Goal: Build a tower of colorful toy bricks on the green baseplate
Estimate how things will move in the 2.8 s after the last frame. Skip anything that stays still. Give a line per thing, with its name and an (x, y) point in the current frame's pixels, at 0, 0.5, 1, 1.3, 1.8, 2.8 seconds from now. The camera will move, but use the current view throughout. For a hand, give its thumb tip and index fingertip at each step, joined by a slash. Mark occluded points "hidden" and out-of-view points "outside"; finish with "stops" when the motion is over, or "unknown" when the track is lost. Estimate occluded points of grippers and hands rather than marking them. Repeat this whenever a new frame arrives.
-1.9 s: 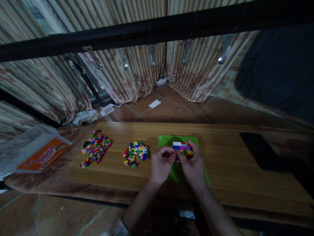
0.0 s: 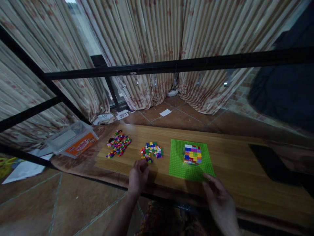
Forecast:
left hand: (147, 167)/(146, 162) (149, 165)/(149, 160) (151, 163)/(152, 160) (153, 160)/(154, 158) (185, 156)/(186, 156) (186, 153)/(183, 153)
right hand: (204, 182)/(204, 176) (225, 189)/(224, 183) (246, 183)/(243, 178) (242, 181)/(237, 176) stops

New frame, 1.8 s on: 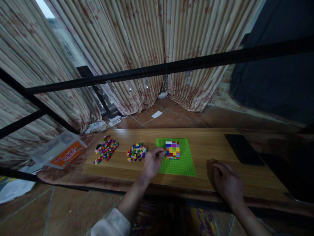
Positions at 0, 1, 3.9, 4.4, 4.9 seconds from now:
left hand: (164, 152)/(166, 152) (168, 150)/(166, 150) (137, 153)/(138, 149) (136, 155)/(138, 151) (136, 152)/(137, 150)

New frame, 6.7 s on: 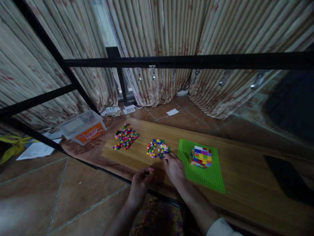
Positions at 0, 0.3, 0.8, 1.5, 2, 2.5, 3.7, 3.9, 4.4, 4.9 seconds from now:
yellow brick: (150, 172) (163, 169) (195, 165) (197, 157) hidden hidden hidden hidden hidden hidden
left hand: (155, 173)/(154, 171) (165, 171)/(164, 169) (194, 166)/(195, 164) (193, 162)/(196, 154) (194, 167)/(194, 153) (192, 169)/(197, 157) (188, 174)/(196, 154) (180, 172)/(185, 156) (138, 149)/(140, 142) (142, 146)/(146, 140)
right hand: (165, 159)/(162, 157) (174, 163)/(170, 161) (199, 168)/(195, 165) (202, 160)/(196, 158) (201, 164)/(195, 157) (201, 165)/(195, 159) (233, 180)/(227, 176) (232, 181)/(227, 177) (232, 182)/(227, 178) (225, 186)/(223, 180)

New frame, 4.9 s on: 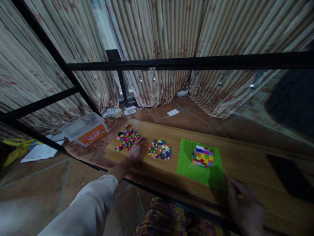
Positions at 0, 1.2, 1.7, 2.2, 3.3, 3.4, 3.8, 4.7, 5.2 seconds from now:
green brick: hidden (168, 151) (171, 155) (212, 165) (202, 155) stops
right hand: (227, 185)/(225, 179) (169, 152)/(168, 152) (172, 157)/(169, 155) (212, 168)/(209, 162) (205, 158)/(201, 157) (205, 158)/(202, 157) (204, 158)/(200, 157) (213, 164)/(208, 157) (175, 179)/(170, 175)

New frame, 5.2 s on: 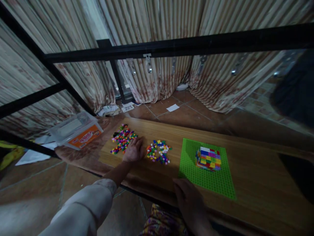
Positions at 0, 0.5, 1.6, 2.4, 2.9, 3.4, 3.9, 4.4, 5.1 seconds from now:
green brick: hidden hidden (215, 169) (209, 162) stops
right hand: (177, 186)/(172, 182) (160, 160)/(158, 158) (218, 174)/(215, 170) (212, 167)/(209, 162) (213, 169)/(207, 163) (217, 171)/(214, 163) (191, 187)/(186, 182) (174, 169)/(170, 166) (170, 155)/(166, 155)

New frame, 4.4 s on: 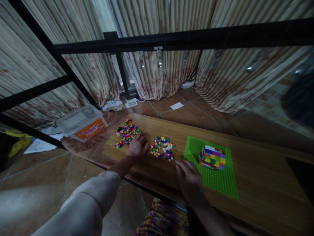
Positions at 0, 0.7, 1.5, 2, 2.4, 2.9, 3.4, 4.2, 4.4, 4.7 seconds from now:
blue brick: hidden (170, 152) (194, 168) (203, 174) (218, 167) (221, 162) (223, 163) (218, 161) stops
right hand: (178, 166)/(174, 163) (174, 152)/(170, 152) (199, 171)/(195, 169) (208, 178)/(205, 175) (224, 172)/(220, 169) (225, 163)/(222, 163) (227, 164)/(226, 163) (221, 158)/(222, 155) stops

